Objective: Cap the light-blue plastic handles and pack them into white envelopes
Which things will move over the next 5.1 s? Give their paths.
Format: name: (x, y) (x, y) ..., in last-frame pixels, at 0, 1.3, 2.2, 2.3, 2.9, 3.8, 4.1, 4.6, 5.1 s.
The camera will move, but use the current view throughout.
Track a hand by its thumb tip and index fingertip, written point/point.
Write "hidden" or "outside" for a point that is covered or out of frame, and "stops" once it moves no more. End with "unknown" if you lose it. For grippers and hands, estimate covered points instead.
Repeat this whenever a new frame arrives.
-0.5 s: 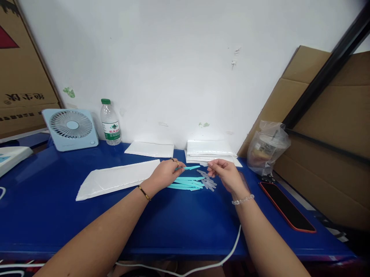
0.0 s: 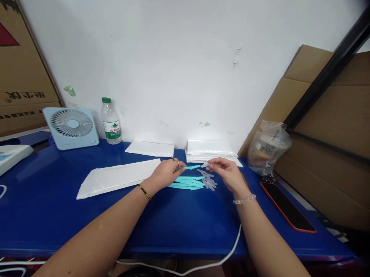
clear plastic cap: (205, 165) (196, 174) hidden hidden hidden hidden hidden hidden hidden
clear plastic cap: hidden (205, 176) (205, 165) (204, 164) (197, 173) hidden hidden hidden hidden
clear plastic cap: hidden hidden hidden hidden hidden (208, 167) (207, 168) (204, 170) (200, 171)
left hand: (185, 169)/(187, 168) (185, 180)/(185, 184) (187, 176)/(187, 178) (187, 173)/(186, 175) (188, 172)/(188, 168) (184, 170)/(184, 173) (183, 169)/(182, 171) (184, 167)/(182, 171) (185, 169)/(185, 171)
right hand: (210, 166)/(209, 162) (206, 176)/(205, 177) (208, 165)/(207, 167) (208, 166)/(206, 166) (198, 173)/(194, 172) (211, 167)/(209, 166) (212, 169)/(212, 167) (207, 170)/(207, 167) (203, 172)/(202, 170)

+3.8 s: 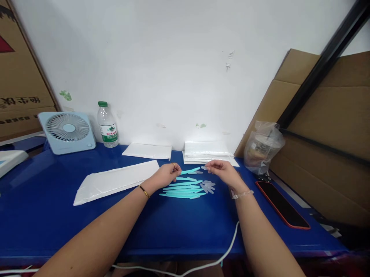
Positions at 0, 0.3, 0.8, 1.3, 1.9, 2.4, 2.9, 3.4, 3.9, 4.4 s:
light-blue plastic handle: hidden hidden hidden hidden hidden (189, 181) (186, 178) (186, 175) (183, 175) hidden
light-blue plastic handle: hidden hidden hidden hidden hidden hidden hidden (183, 185) (183, 185) (187, 176)
clear plastic cap: (204, 168) (204, 169) (201, 170) (197, 172) hidden hidden hidden hidden hidden hidden
clear plastic cap: hidden hidden hidden hidden hidden hidden hidden hidden (207, 180) (203, 172)
left hand: (181, 172)/(181, 175) (179, 170)/(179, 173) (181, 169)/(179, 172) (182, 170)/(182, 173) (180, 173)/(180, 171) (182, 181)/(181, 183) (178, 178)/(176, 181) (179, 176)/(177, 178) (178, 176)/(178, 173) (180, 176)/(178, 178)
right hand: (208, 168)/(206, 166) (208, 170)/(208, 167) (204, 170)/(203, 168) (199, 173)/(198, 170) (207, 169)/(205, 168) (206, 171)/(205, 173) (207, 166)/(206, 167) (204, 169)/(202, 169) (206, 178)/(206, 178) (205, 171)/(205, 172)

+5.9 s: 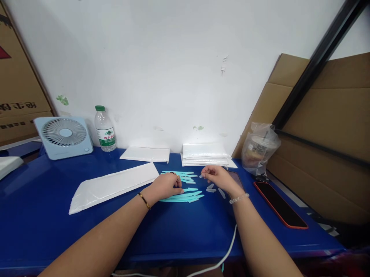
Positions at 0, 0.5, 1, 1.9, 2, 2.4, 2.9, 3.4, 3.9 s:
light-blue plastic handle: (188, 189) (186, 177) (185, 175) hidden hidden hidden hidden hidden hidden
clear plastic cap: hidden hidden hidden (215, 196) (215, 196) (215, 196) (215, 196) (206, 196) (202, 195)
left hand: (183, 190)/(180, 190) (181, 180)/(178, 181) (181, 178)/(178, 178) (183, 193)/(181, 192) (181, 189)/(179, 191) (181, 186)/(179, 190) (184, 188)/(182, 185) (180, 193)/(179, 197) (180, 191)/(178, 196)
right hand: (202, 175)/(202, 175) (201, 171)/(203, 176) (202, 168)/(203, 174) (210, 186)/(210, 184) (208, 182)/(208, 181) (207, 187)/(204, 188) (203, 187)/(200, 186) (210, 197)/(208, 195) (207, 196)/(206, 195)

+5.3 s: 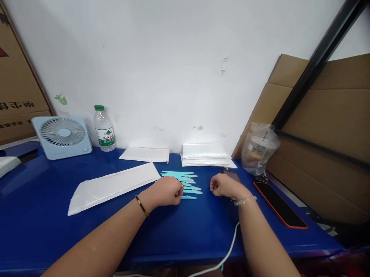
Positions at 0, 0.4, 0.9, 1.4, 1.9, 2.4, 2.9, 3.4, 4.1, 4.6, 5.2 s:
white padded envelope: (113, 186) (113, 186) (113, 186) (113, 186) (113, 186) (113, 186) (113, 186) (115, 186) (167, 174) (176, 170) (174, 166)
bunch of light-blue handles: hidden hidden hidden (186, 184) (187, 184) (180, 181) (195, 204) (203, 183) (243, 182) (199, 160) (208, 153)
light-blue plastic handle: (186, 198) (188, 178) (188, 175) hidden hidden hidden hidden hidden hidden hidden hidden
clear plastic cap: hidden (203, 169) (196, 174) hidden hidden hidden hidden hidden hidden hidden hidden
left hand: (175, 197)/(177, 200) (183, 183)/(183, 184) (184, 178)/(184, 180) (184, 193)/(183, 177) (182, 192)/(183, 186) (191, 184)/(188, 186) (199, 234)/(194, 218) (139, 192)/(140, 166) (157, 154)/(164, 156) (170, 159)/(180, 157) (170, 160)/(179, 155)
right hand: (218, 194)/(213, 192) (206, 166)/(209, 164) (197, 173)/(202, 173) (191, 195)/(188, 174) (194, 189)/(189, 184) (169, 164)/(168, 172) (194, 194)/(192, 202) (192, 173)/(191, 176) (226, 171)/(219, 189) (176, 171)/(180, 167) (182, 156)/(179, 151)

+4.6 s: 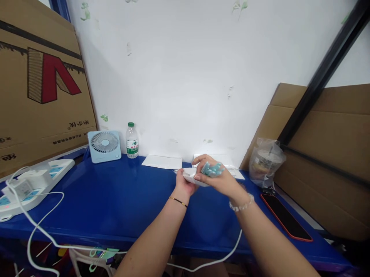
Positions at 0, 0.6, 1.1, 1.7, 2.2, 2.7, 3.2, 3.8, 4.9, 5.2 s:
white padded envelope: (193, 176) (194, 172) (195, 173) (191, 174) (208, 154) (214, 157) stops
white padded envelope: (162, 162) (162, 162) (162, 162) (162, 162) (162, 162) (162, 162) (180, 162) (183, 156) (159, 149) (152, 156)
bunch of light-blue handles: (212, 169) (218, 165) hidden hidden hidden hidden hidden hidden hidden hidden
bunch of light-blue handles: hidden hidden hidden hidden hidden hidden hidden hidden (200, 171) (193, 184)
left hand: (187, 167)/(194, 166) (186, 168)/(193, 165) (183, 167)/(192, 164) (176, 165)/(185, 162) (168, 164)/(171, 168) (163, 166)/(164, 170) (164, 160)/(171, 157) (189, 148)/(185, 140) (153, 140)/(157, 139) (142, 149)/(145, 146)
right hand: (196, 175)/(199, 173) (200, 165)/(197, 162) (208, 178)/(205, 173) (195, 180)/(195, 173) (222, 149)/(224, 150) (187, 167)/(183, 156) (194, 157)/(192, 154) (203, 169)/(196, 169) (209, 168)/(208, 176) (203, 174)/(202, 181)

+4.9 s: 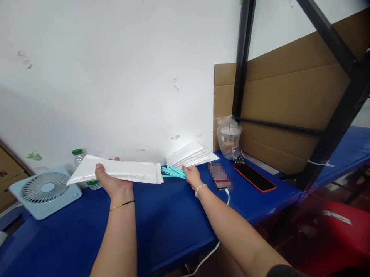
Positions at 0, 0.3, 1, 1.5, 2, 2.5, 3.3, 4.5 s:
white padded envelope: (117, 171) (114, 181) (126, 196) stops
bunch of light-blue handles: (175, 172) (172, 188) (176, 190) (182, 193) stops
left hand: (100, 166)/(108, 161) (93, 181)/(99, 175) (157, 180)/(157, 176) (187, 197)/(183, 182) (172, 186)/(173, 187) (177, 190)/(175, 192) (175, 188)/(173, 191) (175, 192)/(175, 190)
right hand: (182, 166)/(184, 174) (180, 174)/(181, 180) (184, 174)/(182, 175) (186, 180)/(185, 179) (188, 181)/(189, 181) (185, 187)/(186, 186) (192, 184)/(193, 183) (193, 188)/(184, 177)

